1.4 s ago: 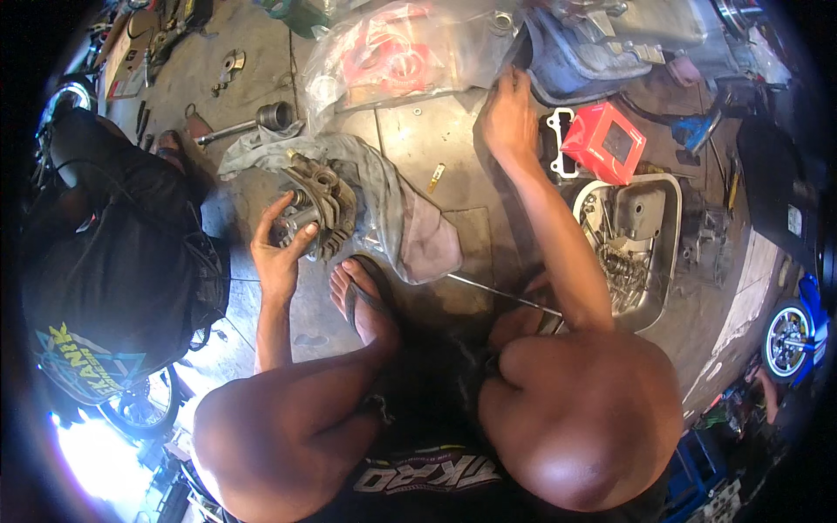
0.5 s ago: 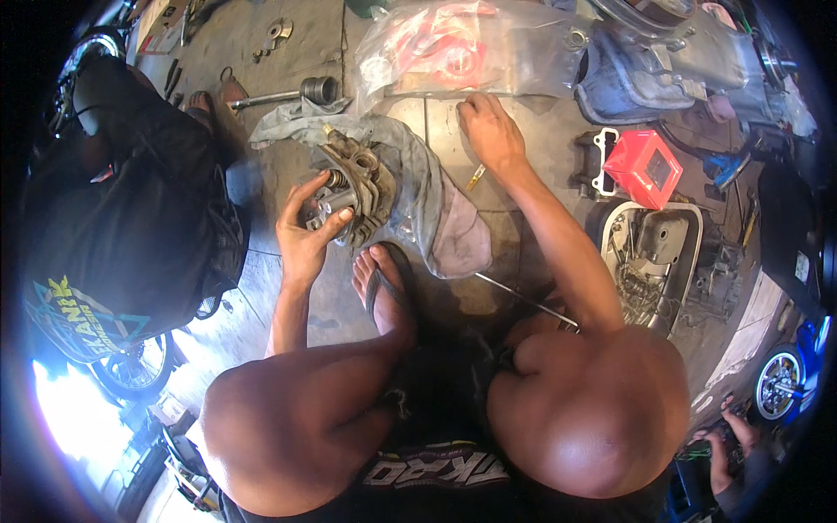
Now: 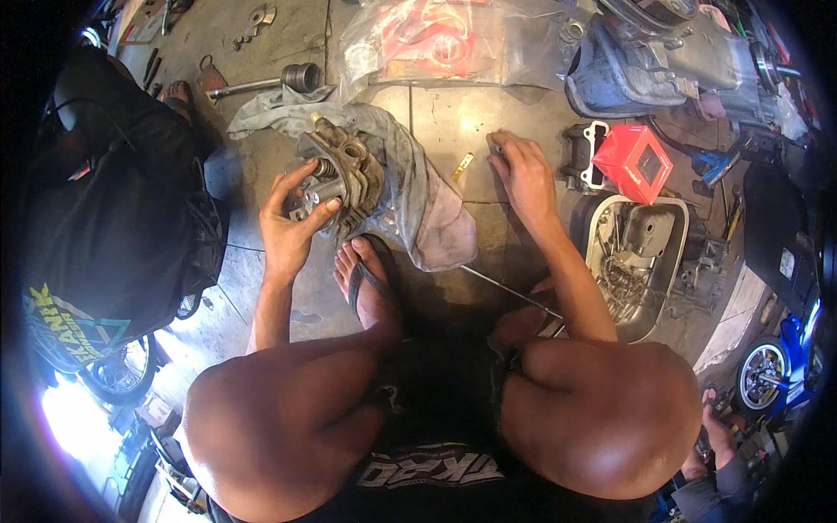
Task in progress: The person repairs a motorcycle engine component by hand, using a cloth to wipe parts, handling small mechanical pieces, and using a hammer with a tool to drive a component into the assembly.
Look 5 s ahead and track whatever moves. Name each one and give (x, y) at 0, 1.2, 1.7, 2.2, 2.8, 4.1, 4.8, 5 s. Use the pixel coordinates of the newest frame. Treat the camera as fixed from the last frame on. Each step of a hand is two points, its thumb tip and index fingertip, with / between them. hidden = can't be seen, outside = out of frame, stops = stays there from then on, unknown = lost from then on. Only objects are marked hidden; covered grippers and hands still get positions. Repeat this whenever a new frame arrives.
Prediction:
metal cylinder head: (337, 179) (346, 180) (372, 172) (382, 141) (380, 149) stops
grey cloth rag: (403, 170) (415, 151) (426, 149) (450, 163) (472, 169) (494, 199) (501, 204) (506, 197)
small round metal piece: (496, 148) (490, 149) (508, 164) hidden hidden hidden hidden hidden
left hand: (338, 204)/(317, 165) (349, 209)/(328, 170) (375, 201)/(357, 158) (397, 175)/(390, 137) (478, 223)/(498, 200) (491, 198)/(490, 184) (493, 194)/(493, 178) (495, 191)/(500, 170)
right hand: (502, 158)/(502, 141) (490, 156)/(495, 145) (500, 166)/(504, 158) (505, 187)/(514, 167) (486, 203)/(506, 176) (500, 199)/(506, 179) (507, 195)/(511, 178) (509, 193)/(513, 180)

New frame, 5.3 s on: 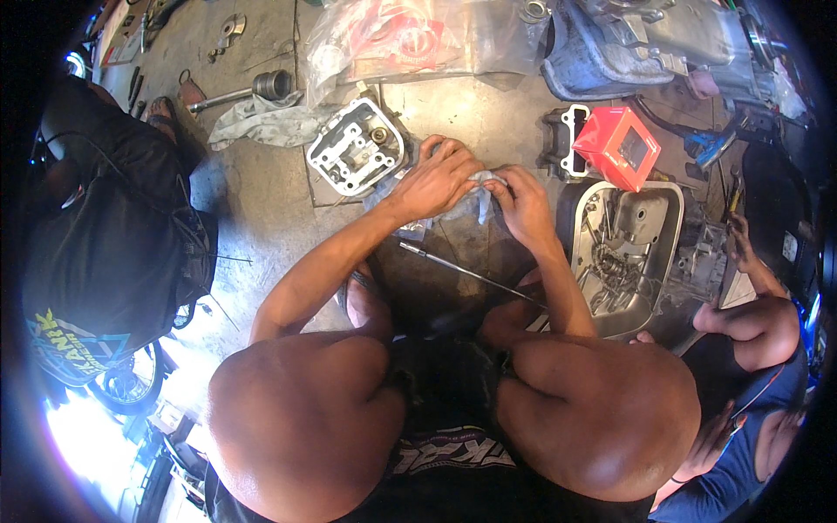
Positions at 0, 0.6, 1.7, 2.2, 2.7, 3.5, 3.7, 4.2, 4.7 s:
metal cylinder head: (356, 146) (356, 146) (362, 141) (346, 139) (379, 183) (371, 173) stops
grey cloth rag: (468, 194) (463, 198) (444, 171) (453, 173) (350, 129) stops
left hand: (474, 186)/(480, 166) (471, 181)/(477, 166) (401, 172)/(368, 113) (367, 168)/(335, 120) (389, 223)/(362, 159) (385, 217)/(347, 155) (377, 210)/(341, 150) (383, 213)/(346, 152) (391, 217)/(352, 149)
right hand: (487, 185)/(492, 171) (491, 184)/(496, 171) (482, 180)/(488, 165) (471, 176)/(483, 164) (454, 175)/(457, 156) (434, 177)/(429, 164) (431, 183)/(422, 170) (434, 180)/(423, 163) (425, 194)/(412, 176)

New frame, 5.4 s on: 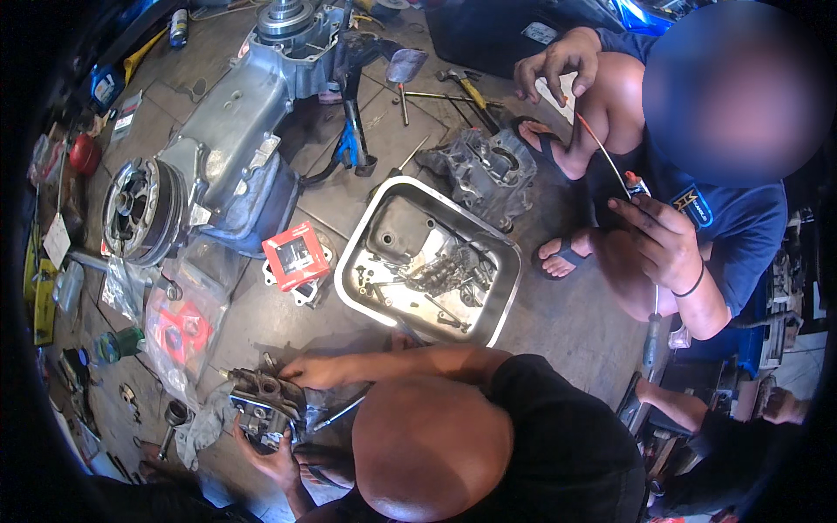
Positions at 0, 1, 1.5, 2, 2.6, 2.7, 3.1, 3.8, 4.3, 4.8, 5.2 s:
metal cylinder head: (267, 408) (268, 430) (254, 429) (279, 384) (289, 361) (288, 361) (289, 355) (282, 360) (286, 360) (294, 368) (294, 368)
T-handle socket wrench: (343, 412) (343, 412) (343, 412) (343, 412) (343, 412) (343, 412) (343, 412) (343, 412) (388, 386) (385, 378) (392, 393)
left hand: (286, 430)/(237, 417) (256, 473)/(244, 432) (236, 466)/(234, 433) (288, 413)/(243, 390) (307, 384)/(264, 358) (308, 384)/(265, 359) (308, 378)/(264, 356) (295, 374)/(263, 355) (267, 345)/(256, 333) (307, 410)/(295, 417) (313, 410)/(300, 411)
right hand: (288, 387)/(278, 386) (287, 371)/(279, 360) (284, 380)/(275, 368) (299, 368)/(290, 366) (290, 336)/(296, 343) (288, 336)/(293, 342) (286, 332)/(296, 337) (333, 348)/(328, 332) (459, 343)/(459, 336) (453, 357)/(456, 357) (450, 358)/(459, 363)

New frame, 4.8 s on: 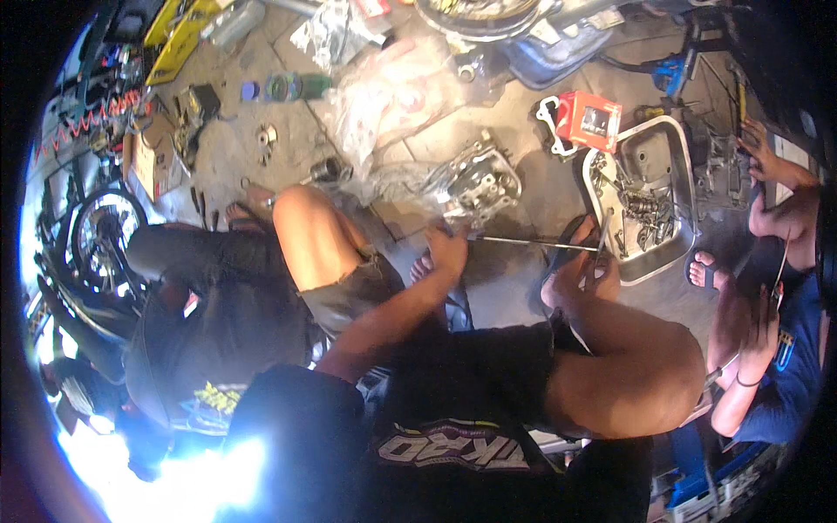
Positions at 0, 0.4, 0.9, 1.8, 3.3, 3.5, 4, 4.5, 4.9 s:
T-handle socket wrench: (543, 243) (550, 263) (589, 269) (620, 262) (612, 274) (605, 277) (602, 271) (591, 274) (571, 246)
left hand: (459, 224)/(441, 224) (459, 227)/(443, 219) (499, 177)/(495, 156) (508, 168)/(521, 151) (497, 164)/(480, 145) (503, 176)/(485, 150) (500, 175)/(485, 160) (498, 175)/(502, 165) (497, 186)/(498, 172)
right hand: (597, 268)/(598, 270) (603, 271)/(604, 279) (610, 294)/(624, 304) (652, 314)/(676, 330) (624, 359)/(635, 382) (624, 355)/(636, 380) (616, 350)/(631, 373) (608, 347)/(623, 371) (593, 316)/(608, 331)

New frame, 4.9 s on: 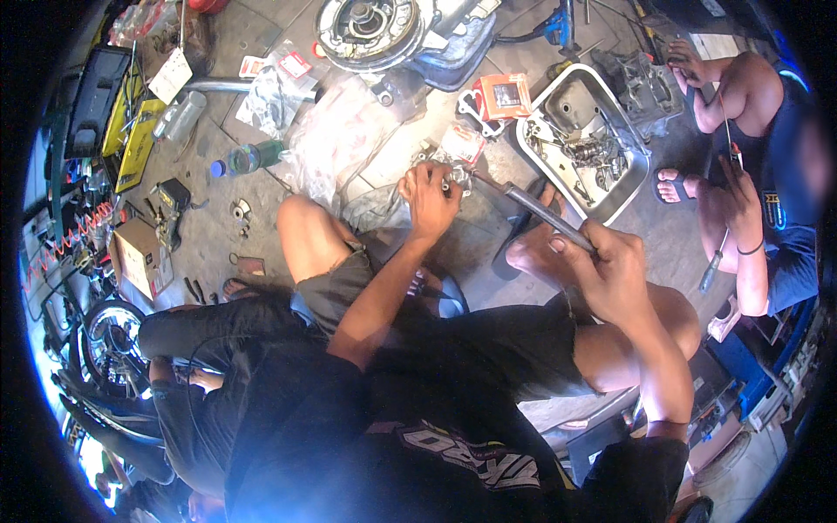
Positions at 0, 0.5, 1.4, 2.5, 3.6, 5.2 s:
T-handle socket wrench: (507, 192) (496, 192) (481, 170) (511, 199) (501, 217) (518, 216)
left hand: (452, 184)/(448, 172) (455, 188)/(448, 171) (436, 165)/(423, 154) (439, 183)/(434, 170) (413, 183)/(415, 188) (417, 185)/(417, 190)
right hand: (557, 245)/(579, 254) (543, 237)/(564, 244) (531, 168)/(527, 174) (550, 211)/(545, 213) (549, 247)/(538, 237) (578, 230)/(578, 241)

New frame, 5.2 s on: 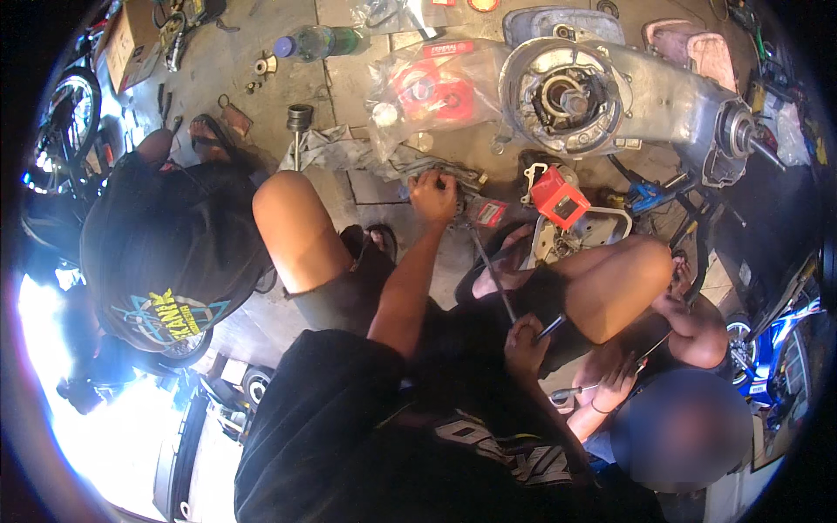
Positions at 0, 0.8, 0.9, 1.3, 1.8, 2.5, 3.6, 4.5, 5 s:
T-handle socket wrench: (493, 275) (503, 268) (504, 274) (507, 283) (508, 271) (508, 269) (512, 268) (514, 272) (488, 281)
left hand: (443, 175)/(439, 176) (450, 173)/(446, 171) (447, 175)/(442, 173) (453, 177)/(449, 179) (449, 172)/(445, 170) (449, 169)/(445, 168) (449, 169)/(444, 167) (452, 169)/(445, 161) (508, 197)/(500, 180)
right hand: (519, 320)/(514, 327) (535, 315)/(530, 322) (536, 318)/(530, 324) (532, 316)/(535, 319) (542, 319)/(535, 329) (547, 319)/(539, 328) (551, 303)/(545, 316) (531, 321)/(526, 323) (498, 329)/(497, 322)

